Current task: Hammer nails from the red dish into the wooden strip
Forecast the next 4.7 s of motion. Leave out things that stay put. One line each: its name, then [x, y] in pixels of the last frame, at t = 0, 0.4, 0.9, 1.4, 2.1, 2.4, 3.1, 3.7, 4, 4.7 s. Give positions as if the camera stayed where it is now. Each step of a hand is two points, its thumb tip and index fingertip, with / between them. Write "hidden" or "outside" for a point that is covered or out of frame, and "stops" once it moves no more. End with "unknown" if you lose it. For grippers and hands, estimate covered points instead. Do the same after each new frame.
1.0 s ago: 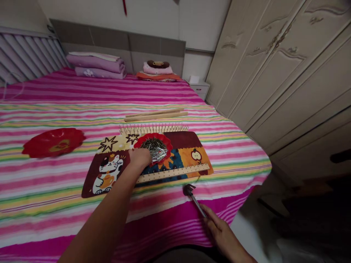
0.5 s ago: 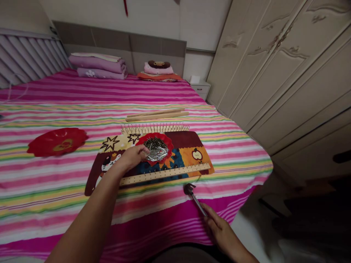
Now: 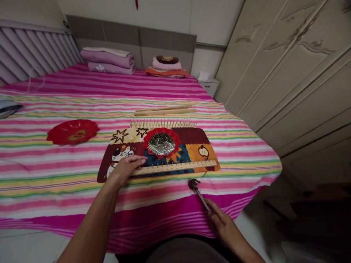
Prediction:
claw hammer: [202, 199] [201, 202] [193, 200] [163, 170] [202, 201] [202, 201] [202, 201] [202, 202] [202, 203] [194, 204]
metal nail: [146, 159] [146, 165] [147, 167] [148, 169] hidden hidden hidden hidden hidden hidden
left hand: [148, 160]/[147, 159] [148, 163]/[145, 164] [148, 166]/[146, 167] [148, 167]/[147, 169] [149, 153]/[150, 153] [153, 150]/[151, 152] [141, 166]/[141, 162] [142, 166]/[141, 163] [141, 165]/[141, 163] [142, 168]/[142, 168]
right hand: [208, 210]/[203, 197] [207, 215]/[202, 201] [199, 212]/[192, 196] [170, 180]/[163, 167] [209, 212]/[203, 200] unknown

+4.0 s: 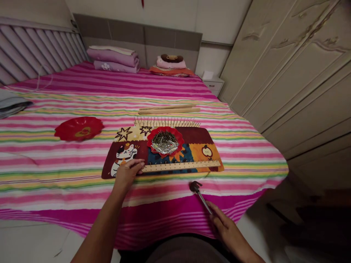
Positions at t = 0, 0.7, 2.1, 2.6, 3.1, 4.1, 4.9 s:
claw hammer: [204, 202] [196, 204] [196, 208] [206, 207] stops
wooden strip with marked holes: [177, 167] [177, 167] [173, 165] [184, 164] stops
metal nail: hidden hidden hidden hidden hidden [138, 162] [150, 161]
left hand: [144, 163]/[144, 161] [145, 165]/[145, 166] [142, 169]/[143, 165] [148, 167]/[148, 161] [157, 147]/[158, 149] [134, 164]/[134, 165] [152, 159]/[149, 159]
right hand: [209, 213]/[205, 201] [203, 216]/[196, 202] [204, 220]/[196, 207] [213, 215]/[206, 205] stops

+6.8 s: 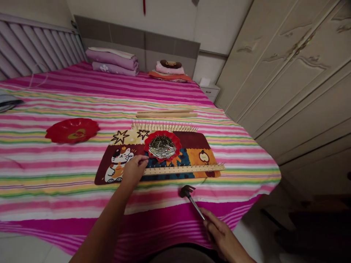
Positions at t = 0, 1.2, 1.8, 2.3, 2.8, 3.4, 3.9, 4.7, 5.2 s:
claw hammer: [197, 208] [201, 210] [201, 210] [201, 212] [202, 212] [202, 211] [198, 211] [160, 179] [192, 212]
metal nail: hidden hidden [148, 153] [142, 169] [142, 169] [144, 168] [145, 168] [145, 170] hidden
left hand: [147, 160]/[149, 159] [152, 151]/[154, 153] [149, 156]/[148, 153] [140, 171]/[141, 166] [144, 171]/[142, 166] [146, 167]/[143, 169] [145, 168]/[146, 170] [145, 170]/[146, 172] [139, 171]/[140, 166]
right hand: [203, 219]/[197, 209] [206, 218]/[201, 209] [205, 217]/[201, 208] [205, 218]/[201, 208] [205, 218]/[201, 208] [205, 218]/[201, 209] [203, 221]/[198, 210] [167, 188]/[158, 177] [199, 226]/[190, 212]

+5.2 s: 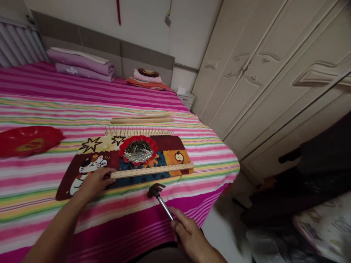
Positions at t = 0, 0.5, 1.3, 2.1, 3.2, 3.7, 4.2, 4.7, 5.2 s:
claw hammer: [166, 209] [168, 212] [183, 199] [184, 198] [184, 199] [185, 198] [194, 182] [190, 177] [189, 202]
wooden strip with marked holes: [154, 170] [124, 174] stops
metal nail: hidden hidden hidden [140, 155] [170, 165] [169, 166] [170, 167] [170, 168] hidden
left hand: [112, 179]/[114, 173] [53, 190]/[53, 185] [132, 161]/[131, 161] [143, 154]/[139, 153] [172, 164]/[168, 165] [171, 165]/[167, 166] [170, 167]/[169, 168] [169, 168]/[170, 170] [160, 164]/[161, 164]
right hand: [172, 220]/[164, 209] [173, 224]/[167, 212] [186, 203]/[182, 201] [187, 201]/[181, 201] [188, 201]/[181, 199] [189, 201]/[182, 199] [197, 187]/[190, 182] [195, 182]/[188, 176] [195, 209]/[188, 203]

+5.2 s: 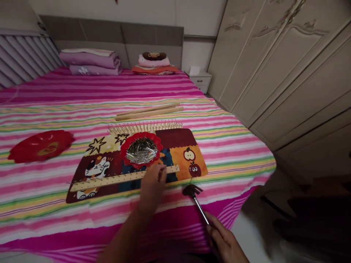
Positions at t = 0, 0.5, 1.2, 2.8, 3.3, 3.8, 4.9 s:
metal nail: hidden hidden [149, 155] [171, 169] [172, 169] [174, 169] hidden
left hand: [163, 168]/[165, 167] [147, 158]/[149, 161] [148, 157]/[148, 159] [171, 170]/[170, 169] [171, 169]/[171, 168] [172, 169]/[174, 171] [162, 166]/[164, 166]
right hand: [207, 224]/[200, 211] [200, 223]/[195, 213] [200, 222]/[195, 213] unknown

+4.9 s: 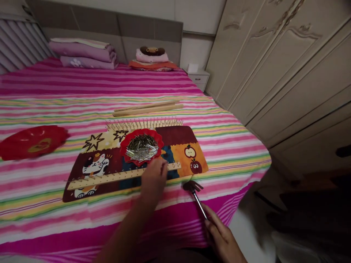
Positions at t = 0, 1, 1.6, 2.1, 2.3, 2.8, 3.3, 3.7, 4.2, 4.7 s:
claw hammer: [201, 207] [197, 206] [197, 206] [197, 206] [199, 203] [188, 181] [199, 203] [196, 205] stops
metal nail: hidden [146, 148] [166, 168] [168, 167] [170, 167] [171, 168] hidden hidden hidden hidden
metal nail: hidden hidden hidden hidden hidden hidden hidden hidden [141, 152] [147, 158]
left hand: [165, 163]/[166, 163] [148, 148]/[146, 150] [167, 169]/[166, 167] [168, 168]/[168, 167] [169, 168]/[170, 167] [169, 170]/[171, 169] [164, 168]/[166, 166] [138, 158]/[141, 158] [140, 154]/[141, 156] [149, 159]/[148, 158]

